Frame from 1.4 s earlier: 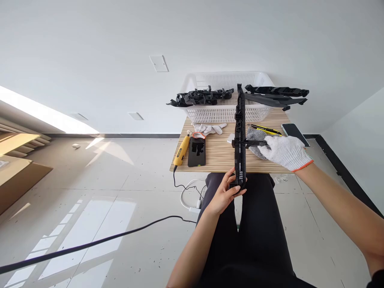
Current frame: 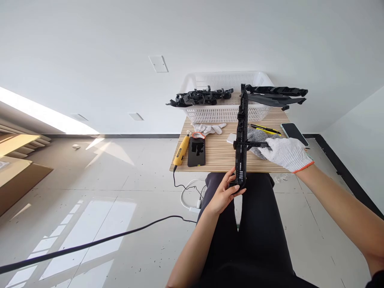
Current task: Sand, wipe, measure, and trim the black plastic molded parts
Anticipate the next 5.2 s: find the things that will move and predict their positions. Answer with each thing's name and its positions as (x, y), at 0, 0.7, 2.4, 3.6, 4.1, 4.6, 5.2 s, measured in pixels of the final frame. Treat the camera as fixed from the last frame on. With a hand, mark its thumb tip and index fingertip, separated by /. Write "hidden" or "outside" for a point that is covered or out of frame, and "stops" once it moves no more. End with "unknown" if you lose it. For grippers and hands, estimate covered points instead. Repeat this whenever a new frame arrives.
black caliper: (260, 145) (262, 150) (304, 203) hidden (282, 155) (254, 154) (248, 175)
left hand: (240, 186)/(236, 168) (237, 188)/(233, 167) (235, 184)/(232, 167) (234, 185)/(232, 167) (234, 184)/(232, 167) (235, 184)/(232, 167) (227, 175)/(235, 172)
right hand: (258, 148)/(271, 149) (264, 150)/(272, 151) (270, 165)/(264, 171) unknown

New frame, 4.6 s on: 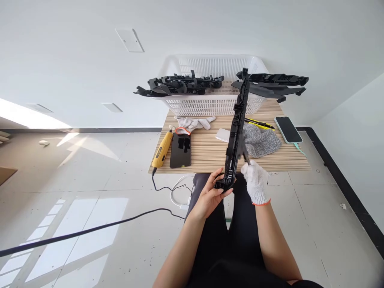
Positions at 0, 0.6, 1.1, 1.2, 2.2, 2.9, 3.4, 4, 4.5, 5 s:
long black plastic molded part: (237, 130) (237, 129) (233, 128) (230, 127) (230, 127) (225, 126) (226, 126) (226, 126) (242, 130) (235, 127)
black caliper: (245, 154) (239, 176) (250, 178) (249, 178) (249, 178) (245, 174) (245, 175) (250, 175) (257, 177) (250, 169)
left hand: (223, 189)/(221, 169) (214, 180)/(223, 174) (216, 177)/(224, 170) (215, 177)/(223, 170) (214, 177)/(221, 169) (211, 177)/(215, 167) (212, 177)/(218, 168) (215, 178)/(221, 168) (222, 181)/(229, 172) (217, 178)/(223, 169)
right hand: (245, 164)/(244, 176) (242, 180)/(245, 186) (267, 179)/(268, 174) (271, 176)/(273, 172) (268, 176)/(260, 169) (276, 172)/(275, 171) (280, 172)/(278, 182) (284, 173)/(292, 185) (228, 181)/(228, 181) (229, 176)/(232, 187)

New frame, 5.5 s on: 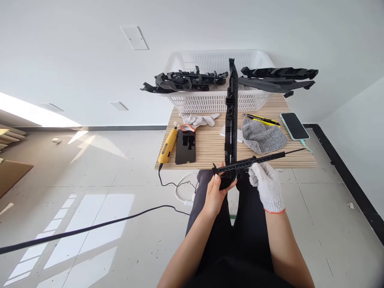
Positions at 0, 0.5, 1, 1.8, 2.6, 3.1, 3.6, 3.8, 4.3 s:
black caliper: (249, 162) (247, 163) (247, 169) (263, 159) (253, 160) (253, 159) (251, 162) stops
left hand: (217, 173)/(226, 168) (216, 173)/(224, 169) (219, 174)/(224, 166) (228, 180)/(221, 164) (229, 180)/(221, 163) (229, 179)/(222, 163) (228, 180)/(220, 164) stops
right hand: (251, 163)/(251, 171) (274, 164)/(289, 148) (251, 169)/(250, 163) (257, 167)/(267, 159) (252, 161)/(250, 149) (251, 161)/(250, 139) (257, 160)/(247, 149) (255, 161)/(250, 150) (247, 164)/(253, 154)

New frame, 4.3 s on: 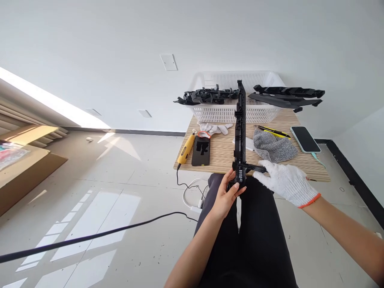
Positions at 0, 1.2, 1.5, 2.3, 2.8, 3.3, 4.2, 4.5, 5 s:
long black plastic molded part: (241, 135) (237, 137) (238, 138) (239, 141) (237, 139) (238, 139) (246, 142) (240, 141) (240, 143)
black caliper: (262, 169) (262, 169) (260, 169) (261, 174) (258, 172) (262, 172) (264, 177) (264, 177) (294, 161)
left hand: (237, 183)/(233, 169) (239, 187)/(232, 169) (238, 187)/(229, 167) (238, 187)/(233, 170) (238, 187)/(225, 167) (239, 190)/(231, 170) (241, 193)/(228, 170) (240, 194)/(229, 170) (238, 194)/(227, 169)
right hand: (258, 171)/(264, 162) (258, 172)/(267, 166) (260, 170)/(260, 156) (262, 175)/(265, 171) (260, 174)/(257, 157) (263, 174)/(265, 167) (265, 176)/(270, 173) (266, 178)/(271, 174) unknown

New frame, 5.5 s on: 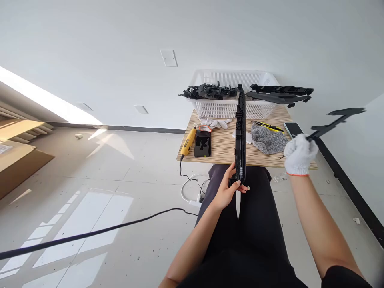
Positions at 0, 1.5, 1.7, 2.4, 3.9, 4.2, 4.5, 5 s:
long black plastic molded part: (241, 135) (242, 132) (241, 131) (245, 118) (245, 123) (245, 123) (249, 98) (246, 96)
black caliper: (326, 129) (272, 129) (268, 130) stops
yellow and black utility knife: (270, 127) (270, 127) (270, 127) (270, 127) (264, 126) (275, 134) (263, 136) (259, 152)
left hand: (240, 180)/(234, 162) (240, 178)/(235, 162) (241, 177)/(236, 162) (243, 157)/(237, 149) (247, 166)/(240, 163) (243, 160)/(241, 165) (253, 142)/(245, 141) (240, 136)/(239, 140)
right hand: (294, 131)/(293, 140) (270, 140)/(272, 132) (262, 147)/(260, 145) (254, 150)/(257, 145) (269, 128)/(267, 131) (274, 140)/(275, 139) (257, 144)/(259, 144) (258, 155)/(257, 149)

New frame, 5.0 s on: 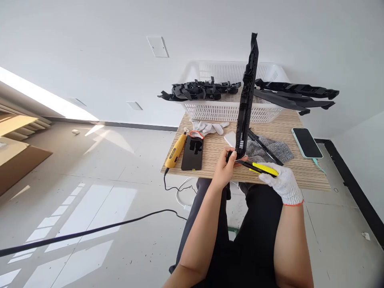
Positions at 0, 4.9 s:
left hand: (236, 150)/(235, 152) (220, 150)/(234, 148)

